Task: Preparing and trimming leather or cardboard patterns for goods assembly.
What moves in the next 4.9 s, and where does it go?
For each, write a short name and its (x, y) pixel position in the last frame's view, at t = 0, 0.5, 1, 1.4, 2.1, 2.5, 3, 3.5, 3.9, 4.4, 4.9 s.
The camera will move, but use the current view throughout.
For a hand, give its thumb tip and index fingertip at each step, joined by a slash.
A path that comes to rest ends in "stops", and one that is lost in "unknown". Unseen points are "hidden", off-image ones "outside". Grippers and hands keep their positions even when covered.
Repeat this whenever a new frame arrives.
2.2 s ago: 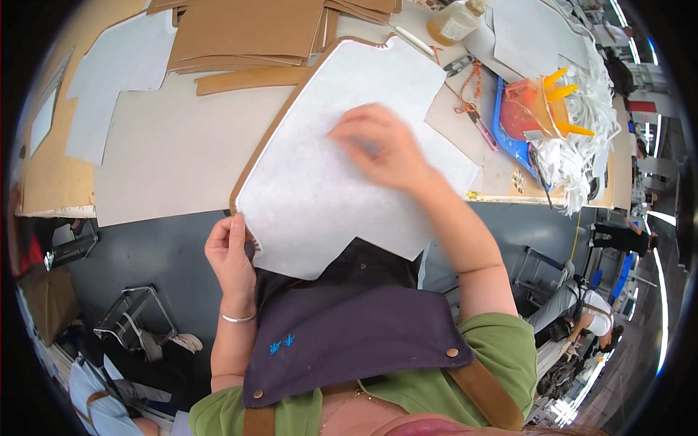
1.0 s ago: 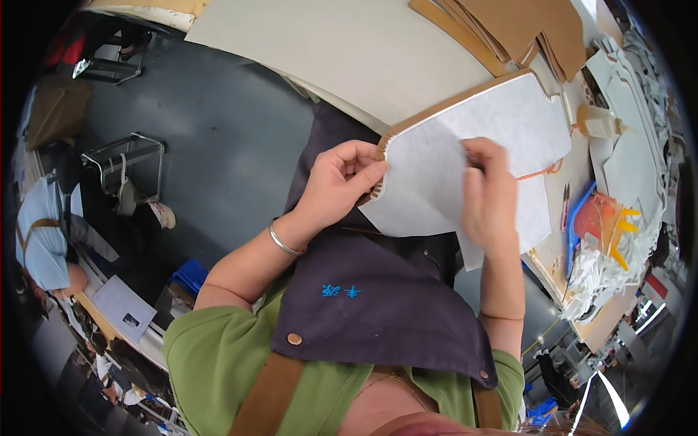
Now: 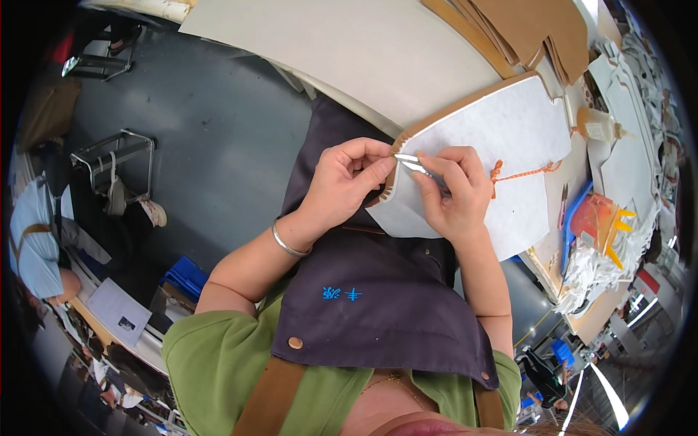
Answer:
metal thread snips with orange cord: (421, 168) (419, 166) (413, 169) (400, 179) (401, 174) (405, 177) (408, 175) (405, 173) (415, 175) (406, 170) (468, 177)
left hand: (389, 163)/(396, 157) (391, 166)/(398, 160) (386, 169)/(393, 164) (373, 178)/(379, 172) (374, 182)/(383, 169) (373, 183)/(382, 171) (375, 182)/(384, 165) (376, 184)/(386, 168) (377, 186)/(386, 166) (375, 187)/(385, 163) (374, 177)/(388, 159)
right hand: (414, 172)/(424, 157) (410, 169)/(420, 155) (403, 172)/(414, 161) (392, 180)/(401, 171) (394, 175)/(405, 164) (393, 177)/(404, 170) (400, 181)/(411, 169) (394, 176)/(406, 165) (398, 174)/(409, 165) (394, 174)/(407, 161) (450, 166)/(462, 157)

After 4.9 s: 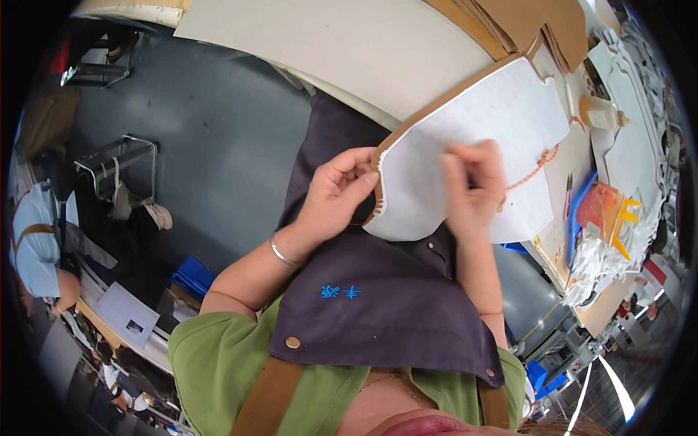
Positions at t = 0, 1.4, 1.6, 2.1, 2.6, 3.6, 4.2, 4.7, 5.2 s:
white-lined brown leather panel: (469, 147) (452, 101) (399, 93) (423, 116) (432, 115) (458, 136) (467, 134) stops
metal thread snips with orange cord: (467, 169) (613, 378) (610, 332) (490, 110) (539, 114) (478, 127) (411, 131) (423, 125) (428, 118)
left hand: (373, 172)/(387, 153) (336, 62)/(335, 42) (311, 107)/(304, 77) (382, 171)/(371, 123) (373, 141)/(360, 114) (377, 123)/(379, 118) (382, 138)/(385, 129) (372, 128)/(379, 127) (374, 127)/(377, 125)
right hand: (450, 158)/(462, 150) (615, 370)/(616, 371) (642, 306)/(645, 311) (471, 106)/(488, 93) (515, 105)/(529, 100) (484, 127)/(500, 102) (401, 141)/(408, 121) (410, 134)/(418, 114) (411, 127)/(419, 107)

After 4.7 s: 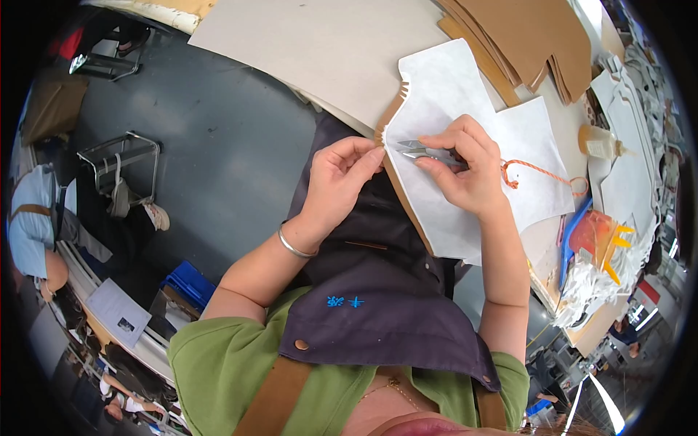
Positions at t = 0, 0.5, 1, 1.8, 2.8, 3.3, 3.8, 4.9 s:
metal thread snips with orange cord: (430, 154) (433, 146) (416, 154) (410, 148) stops
left hand: (380, 153)/(386, 152) (382, 152)/(385, 149) (383, 162)/(388, 152) (383, 158)/(389, 149) (380, 163)/(385, 147) (379, 165)/(386, 151) (379, 165)/(382, 140) (379, 167)/(381, 134)
right hand: (416, 161)/(425, 143) (418, 154)/(427, 136) (407, 163)/(415, 145) (402, 158)/(409, 140) (396, 156)/(406, 140) stops

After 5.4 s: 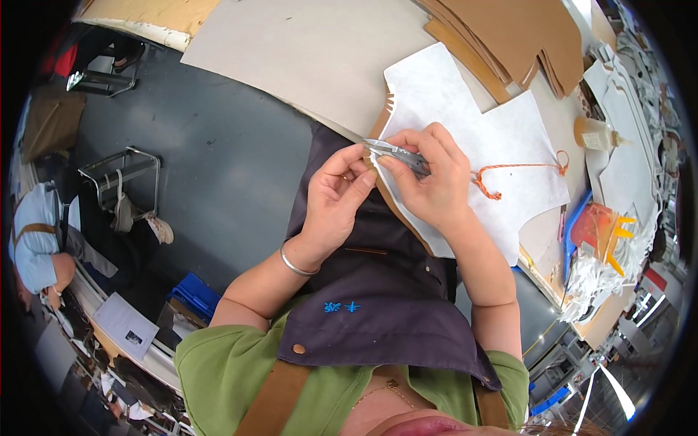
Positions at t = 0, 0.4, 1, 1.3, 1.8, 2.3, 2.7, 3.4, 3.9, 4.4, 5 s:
white-lined brown leather panel: (462, 158) (462, 161) (241, 124) (368, 102) (396, 144) (407, 144) stops
metal thread snips with orange cord: (397, 155) (488, 132) (581, 165) (563, 124) stops
flat wooden pressing stick: (469, 60) (469, 60) (469, 60) (469, 60) (469, 60) (607, 200) (579, 184) (581, 169) (592, 171) (582, 195) (599, 219)
left hand: (373, 175)/(372, 144) (389, 186)/(388, 148) unknown
right hand: (384, 157)/(395, 145) (474, 126)/(494, 118) (581, 164)/(590, 162) (570, 159)/(578, 151) (474, 94)/(485, 88) (576, 178)/(576, 167) (584, 165)/(560, 181) (579, 145)/(554, 166) (587, 145)/(560, 166) (581, 179)/(552, 193) (580, 198)/(552, 208)

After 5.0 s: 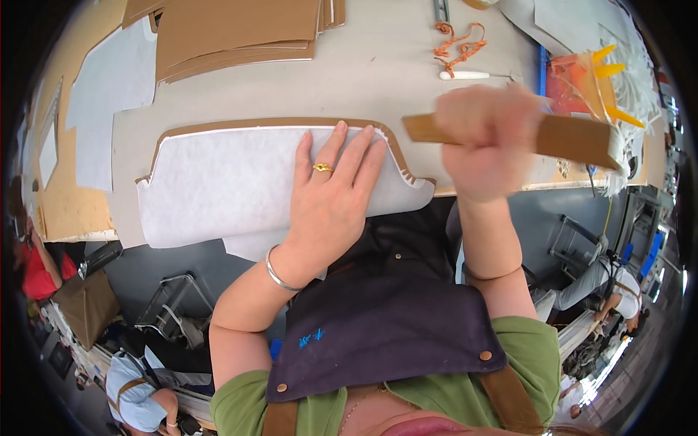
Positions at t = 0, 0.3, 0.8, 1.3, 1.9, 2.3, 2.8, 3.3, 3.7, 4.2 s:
white-lined brown leather panel: (281, 189) (281, 189) (281, 189) (281, 189) (281, 189) (281, 189) (281, 189) (281, 189) (279, 185) (262, 205)
flat wooden pressing stick: (510, 135) (471, 82) (453, 62) (489, 82) (487, 108) (491, 143) (477, 109) (500, 113) (450, 91) (448, 147)
right hand: (488, 99)/(461, 139) (467, 44)/(455, 94) (463, 47)/(447, 95) (461, 57)/(439, 97) (464, 80)/(447, 117) (461, 107)/(449, 139) (452, 75)/(429, 106) (457, 70)/(441, 112) (411, 64)/(412, 106) (476, 49)/(466, 95)

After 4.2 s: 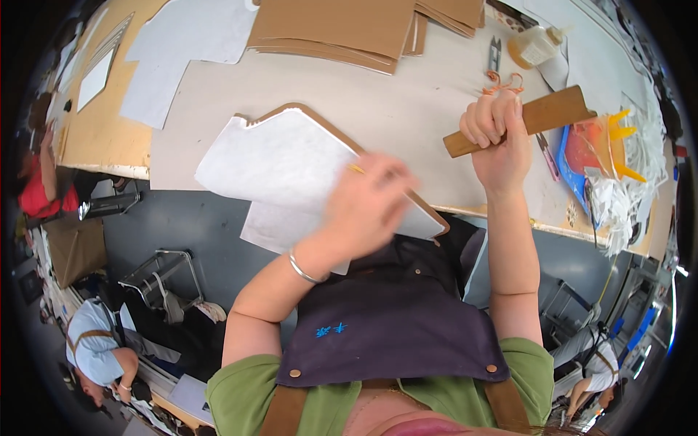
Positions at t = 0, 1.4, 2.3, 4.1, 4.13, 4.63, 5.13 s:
flat wooden pressing stick: (518, 121) (415, 77) (381, 74) (433, 106) (434, 108) (438, 101) (434, 90)
left hand: (391, 191)/(403, 172) (377, 203)/(375, 162) stops
right hand: (520, 97)/(506, 131) (382, 58)/(396, 106) (333, 78)/(359, 113) (405, 91)/(401, 124) (403, 97)/(399, 129) (403, 89)/(400, 124) (397, 79)/(404, 119)

